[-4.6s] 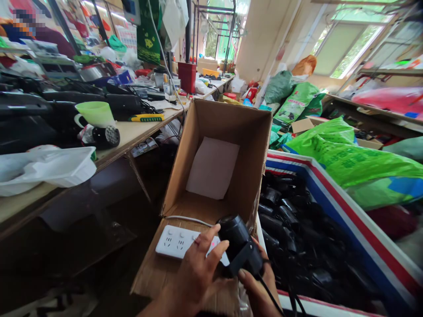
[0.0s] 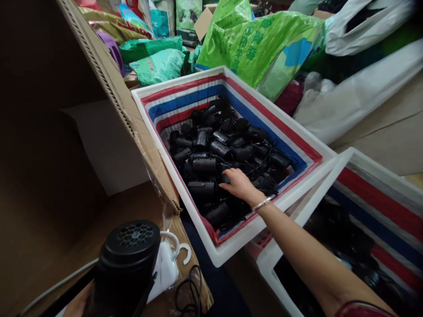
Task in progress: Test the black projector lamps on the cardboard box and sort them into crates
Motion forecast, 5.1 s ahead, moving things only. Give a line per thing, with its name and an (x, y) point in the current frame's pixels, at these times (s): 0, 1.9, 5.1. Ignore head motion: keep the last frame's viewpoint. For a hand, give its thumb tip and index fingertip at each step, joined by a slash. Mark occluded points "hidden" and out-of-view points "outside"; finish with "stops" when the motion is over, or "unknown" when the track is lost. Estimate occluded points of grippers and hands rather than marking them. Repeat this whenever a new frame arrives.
right hand: (220, 188)/(221, 177) (322, 200)/(318, 194) (217, 200)/(219, 197)

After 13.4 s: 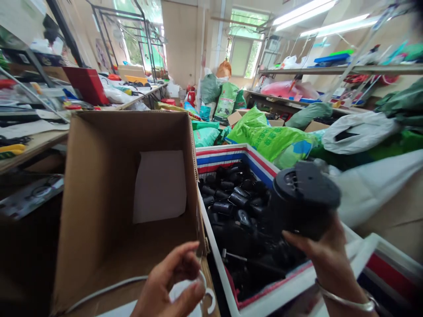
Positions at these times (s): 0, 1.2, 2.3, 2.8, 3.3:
black projector lamp: (303, 203) (204, 287) (208, 303) (180, 294) (188, 308)
left hand: (200, 280)/(198, 243) (192, 304)/(191, 290) (201, 315)/(196, 304) (165, 305)/(159, 292) outside/(148, 310)
right hand: (281, 226)/(304, 193) outside/(219, 252) (246, 312)/(251, 288) (298, 260)/(294, 256) unknown

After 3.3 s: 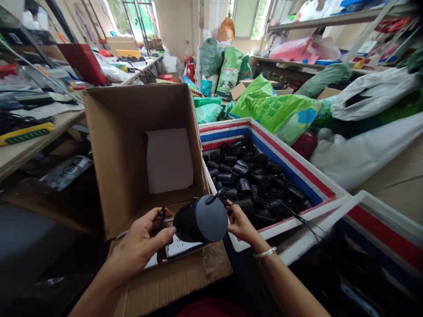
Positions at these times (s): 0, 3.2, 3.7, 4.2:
black projector lamp: (200, 220) hidden (168, 230) (172, 224)

